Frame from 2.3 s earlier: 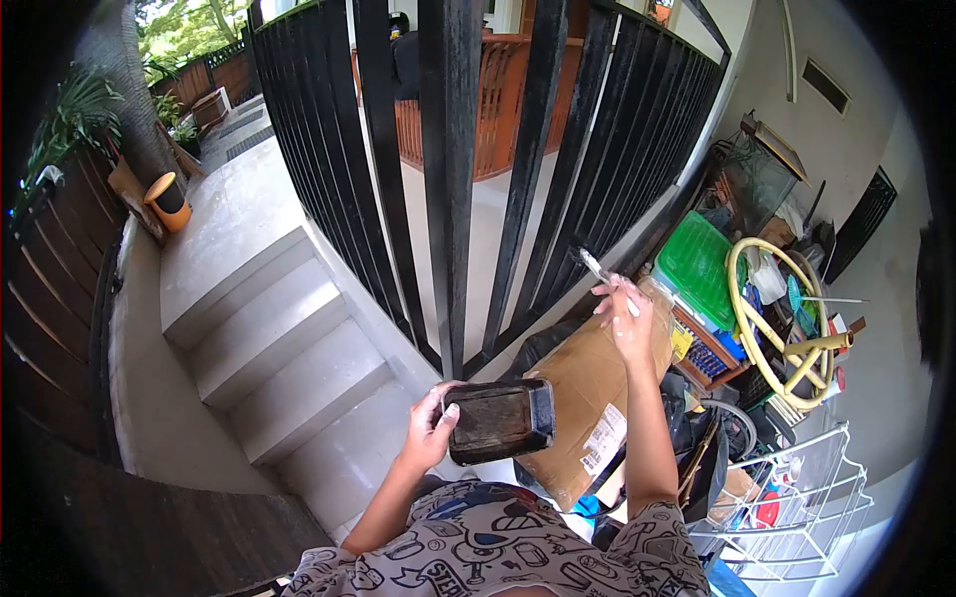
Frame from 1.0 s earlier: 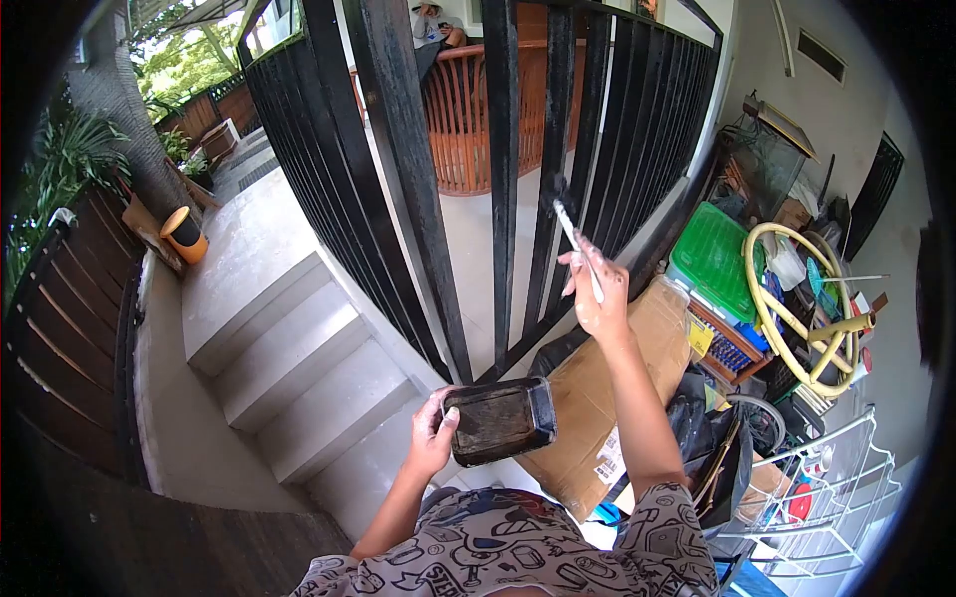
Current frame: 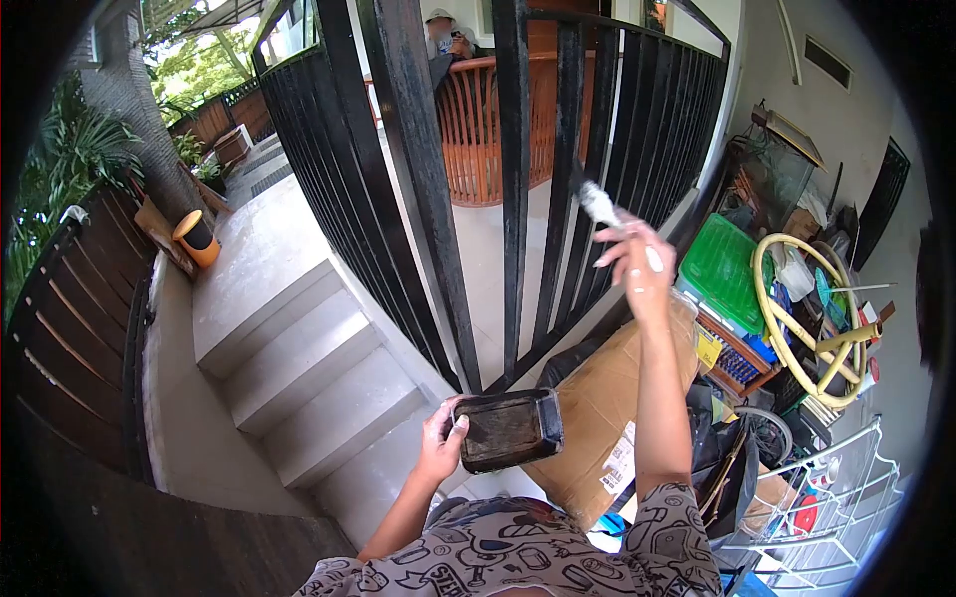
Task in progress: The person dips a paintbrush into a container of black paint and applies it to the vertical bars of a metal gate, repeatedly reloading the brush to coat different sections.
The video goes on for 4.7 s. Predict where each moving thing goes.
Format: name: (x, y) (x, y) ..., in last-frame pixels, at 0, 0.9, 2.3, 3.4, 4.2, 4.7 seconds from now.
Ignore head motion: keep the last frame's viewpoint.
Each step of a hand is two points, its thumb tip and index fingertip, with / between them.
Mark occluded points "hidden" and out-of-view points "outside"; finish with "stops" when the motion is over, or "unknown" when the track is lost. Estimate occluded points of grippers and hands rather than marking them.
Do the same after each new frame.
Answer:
black plastic paint tray: (508, 430) (491, 431) (358, 408) (377, 406) (405, 412) (407, 409)
white-handled paintbrush: (611, 218) (581, 244) (555, 214) (467, 260) (478, 148) (471, 183)
left hand: (463, 419)/(470, 402) (448, 419)/(453, 402) (332, 384)/(343, 372) (345, 383)/(356, 371) (367, 395)/(376, 380) (370, 394)/(378, 378)
right hand: (630, 229)/(614, 211) (580, 268)/(580, 236) (540, 213)/(556, 191) (432, 451)/(477, 336) (502, 225)/(503, 172) (516, 236)/(517, 190)

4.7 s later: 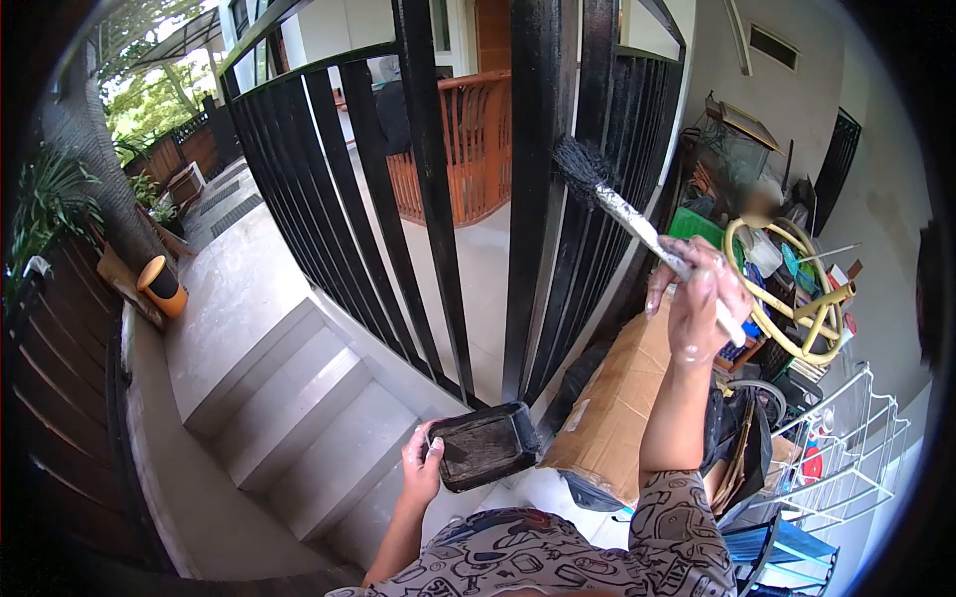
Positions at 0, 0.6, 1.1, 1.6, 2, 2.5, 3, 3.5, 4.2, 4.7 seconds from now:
black plastic paint tray: (482, 446) (477, 449) (419, 426) (397, 441) (392, 453) (385, 460) (370, 474) (373, 475) (382, 462) (373, 462)
white-handled paintbrush: (636, 225) (665, 64) (483, 400) (421, 444) (429, 456) (435, 443) (416, 462) (405, 466) (401, 461) (384, 465)
left hand: (440, 440)/(443, 421) (431, 446)/(433, 429) (376, 440)/(369, 414) (340, 458)/(351, 437) (349, 460)/(347, 445) (347, 471)/(342, 453) (338, 484)/(334, 465) (335, 486)/(335, 466) (345, 465)/(345, 445) (336, 458)/(339, 437)
right hand: (705, 276)/(669, 231) (751, 111)/(675, 56) (544, 398)/(500, 382) (442, 451)/(429, 433) (457, 464)/(464, 466) (456, 446)/(466, 446) (432, 463)/(443, 458) (421, 471)/(429, 467) (415, 468)/(426, 463) (397, 474)/(410, 466)

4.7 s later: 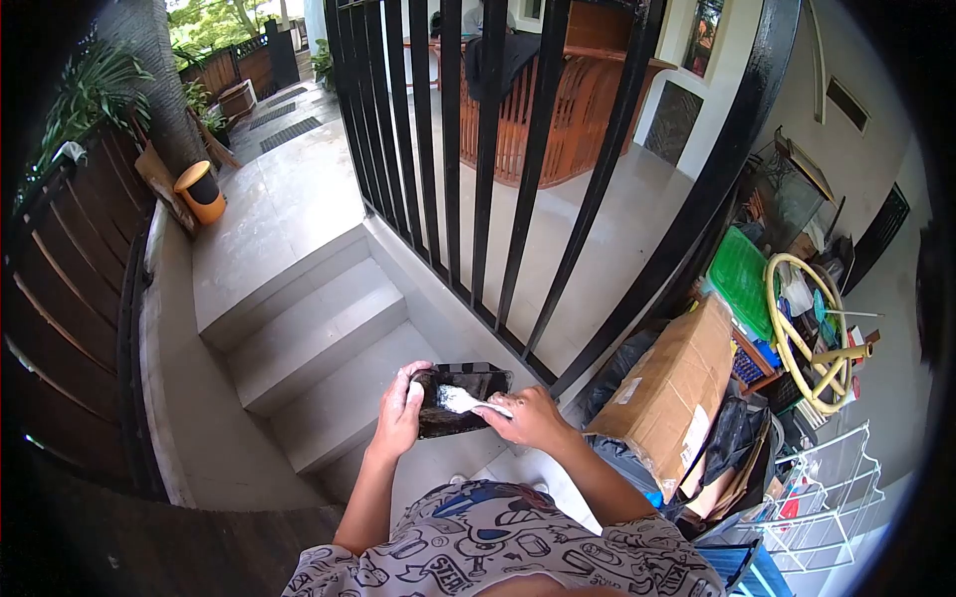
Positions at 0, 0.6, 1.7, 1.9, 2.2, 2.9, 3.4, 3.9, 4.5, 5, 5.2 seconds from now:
black plastic paint tray: (460, 398) (522, 413) (647, 417) (648, 420) (659, 408) (689, 400) (691, 385) (704, 389) (698, 394) (696, 399) (690, 397)
white-handled paintbrush: (466, 403) (513, 432) (663, 407) (657, 409) (665, 401) (717, 390) (708, 372) (706, 377) (690, 396) (678, 421) (706, 404)
left hand: (419, 389)/(426, 367) (479, 395)/(486, 378) (627, 389)/(631, 381) (633, 387)/(635, 384) (638, 372)/(641, 371) (674, 375)/(674, 369) (675, 368)/(676, 359) (693, 368)/(688, 361) (684, 380)/(686, 369) (679, 377)/(680, 367) (672, 373)/(670, 364)
right hand: (480, 415)/(491, 408) (527, 448)/(537, 441) (676, 427)/(682, 418) (669, 424)/(675, 420) (675, 419)/(680, 408) (725, 402)/(726, 394) (718, 387)/(719, 372) (717, 391)/(719, 378) (700, 411)/(702, 398) (691, 440)/(686, 424) (716, 422)/(715, 404)

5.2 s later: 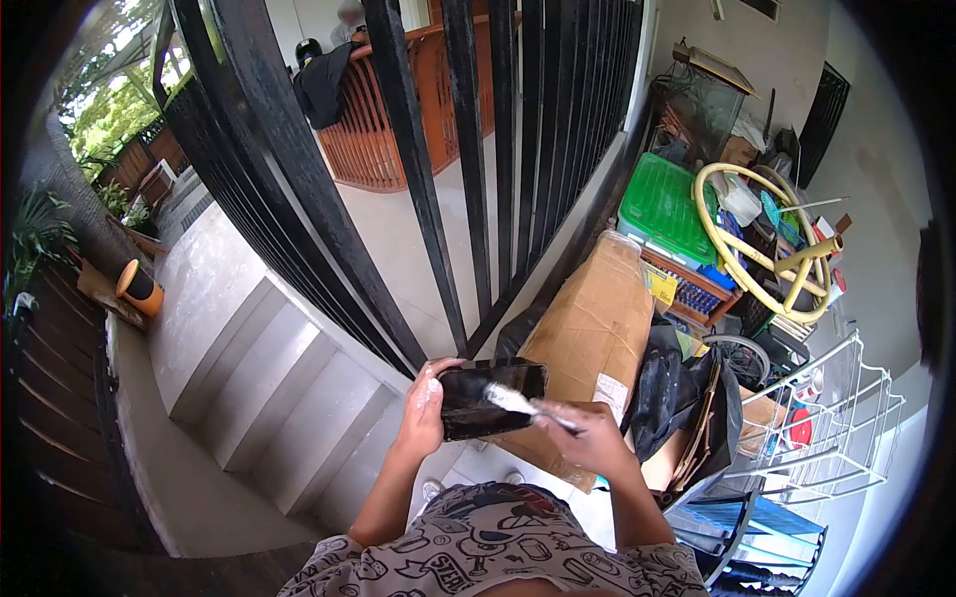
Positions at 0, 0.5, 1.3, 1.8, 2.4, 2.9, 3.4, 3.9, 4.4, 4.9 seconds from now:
black plastic paint tray: (491, 400) (478, 410) (463, 413) (469, 410) (469, 405) (471, 413) (484, 405) (482, 404) (474, 412) (470, 416)
white-handled paintbrush: (520, 404) (562, 351) (473, 242) (475, 222) (453, 224) (450, 230) (460, 255) (453, 214) (433, 223) (455, 243)
left hand: (439, 380)/(459, 364) (417, 393)/(442, 382) (405, 396)/(428, 385) (409, 392)/(434, 381) (406, 389)/(431, 377) (413, 396)/(436, 381) (423, 397)/(443, 374) (428, 398)/(442, 376) (420, 399)/(436, 380) (417, 403)/(432, 382)
right hand: (544, 425)/(536, 402) (608, 400)/(600, 366) (504, 262)/(493, 255) (488, 259)/(488, 247) (473, 266)/(468, 237) (470, 266)/(460, 244) (470, 288)/(465, 272) (480, 247)/(471, 223) (460, 242)/(450, 230) (480, 271)/(490, 287)

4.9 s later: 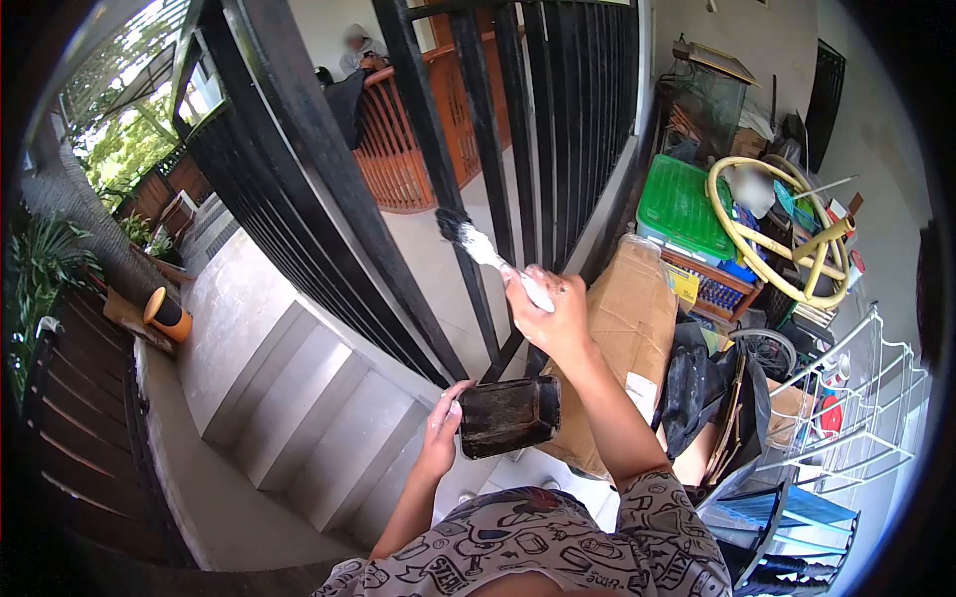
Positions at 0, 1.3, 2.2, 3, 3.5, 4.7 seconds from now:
black plastic paint tray: (508, 416) (436, 446) (371, 441) (347, 428) (345, 422) (338, 423)
white-handled paintbrush: (487, 254) (483, 236) (471, 281) (430, 263) (490, 328) (470, 360)
left hand: (457, 406)/(470, 387) (390, 431)/(410, 411) (330, 423)/(349, 409) (309, 412)/(330, 396) (308, 409)/(324, 394) (295, 415)/(313, 400)
right hand: (511, 277)/(521, 292) (508, 257)/(510, 255) (481, 308)/(491, 319) (444, 284)/(453, 309) (478, 328)/(489, 346) (479, 359)/(475, 381)

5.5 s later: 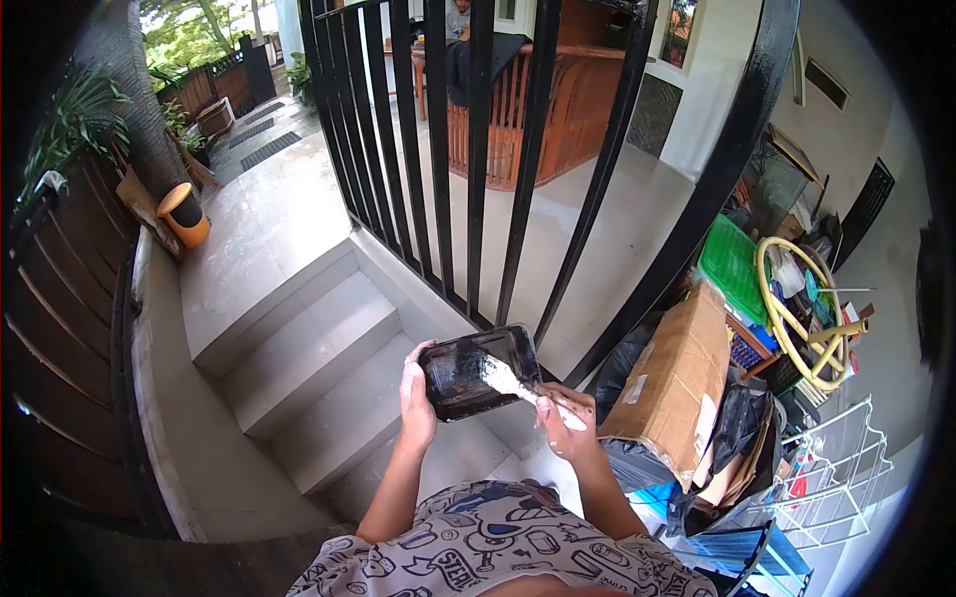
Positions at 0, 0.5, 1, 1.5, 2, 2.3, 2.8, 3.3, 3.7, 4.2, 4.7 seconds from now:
black plastic paint tray: (478, 372) (476, 381) (480, 379) (484, 385) (479, 382) (472, 380) (470, 374) (474, 373) (483, 379) (491, 395) (484, 394)
white-handled paintbrush: (515, 385) (482, 397) (515, 389) (532, 394) (502, 406) (488, 409) (480, 412) (479, 408) (492, 398) (515, 401) (594, 390)
left hand: (414, 365)/(432, 343) (417, 380)/(428, 354) (424, 381)/(434, 358) (437, 384)/(442, 360) (434, 397)/(440, 368) (432, 400)/(435, 367) (421, 399)/(429, 361) (429, 391)/(433, 354) (440, 397)/(443, 362) (440, 401)/(447, 374) (432, 395)/(442, 373)
right hand: (536, 404)/(532, 394) (501, 404)/(487, 395) (531, 405)/(520, 394) (545, 405)/(538, 394) (519, 408)/(513, 413) (507, 404)/(498, 417) (509, 407)/(486, 410) (514, 404)/(487, 405) (538, 388)/(501, 394) (564, 393)/(528, 398) (650, 394)/(618, 395)

